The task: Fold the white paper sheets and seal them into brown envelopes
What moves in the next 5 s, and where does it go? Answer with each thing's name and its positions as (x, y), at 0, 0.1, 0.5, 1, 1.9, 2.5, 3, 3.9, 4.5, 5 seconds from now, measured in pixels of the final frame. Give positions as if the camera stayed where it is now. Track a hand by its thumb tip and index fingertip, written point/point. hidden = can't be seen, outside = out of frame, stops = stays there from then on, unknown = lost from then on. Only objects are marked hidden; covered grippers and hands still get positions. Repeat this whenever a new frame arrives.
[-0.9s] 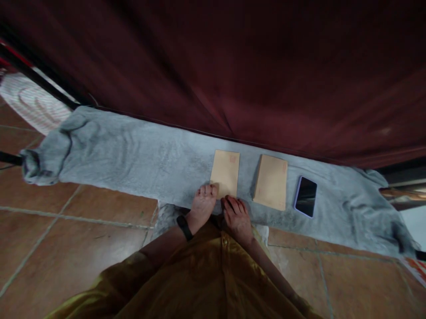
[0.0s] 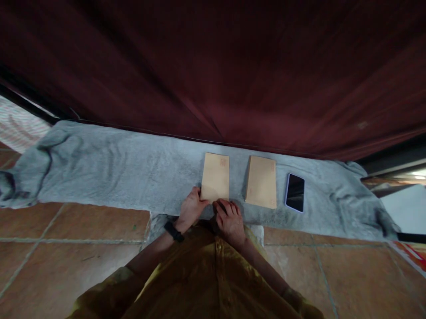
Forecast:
brown paper envelope: (216, 177) (216, 176) (216, 178) (216, 179) (216, 173) (224, 178) (231, 175) (245, 173) (275, 182) (289, 182)
left hand: (208, 200)/(203, 192) (208, 200)/(206, 198) (212, 198)/(206, 200) (212, 200)/(208, 201) (214, 200)/(212, 196) (219, 196)/(225, 191) (223, 195)/(223, 195) (214, 195)/(220, 182) (227, 202)/(241, 188) (245, 201)/(261, 187)
right hand: (219, 215)/(214, 203) (219, 215)/(214, 203) (218, 211)/(214, 200) (222, 205)/(214, 196) (227, 201)/(228, 201) (218, 210)/(218, 208) (222, 206)/(219, 206) (236, 202)/(235, 202) (254, 203)/(254, 208) (272, 203)/(269, 206)

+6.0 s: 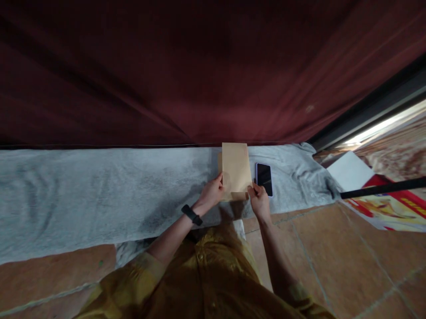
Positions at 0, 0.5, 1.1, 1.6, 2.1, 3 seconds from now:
brown paper envelope: (236, 168) (233, 176) stops
left hand: (221, 189)/(224, 175) (219, 196)/(221, 182) (221, 203)/(225, 193) (221, 203)/(225, 193) (224, 199)/(223, 189) (221, 182)/(222, 170)
right hand: (250, 187)/(246, 188) (247, 194)/(245, 192) (246, 196)/(243, 192) (244, 200)/(243, 193) (244, 198)/(243, 192) (244, 183)/(243, 177)

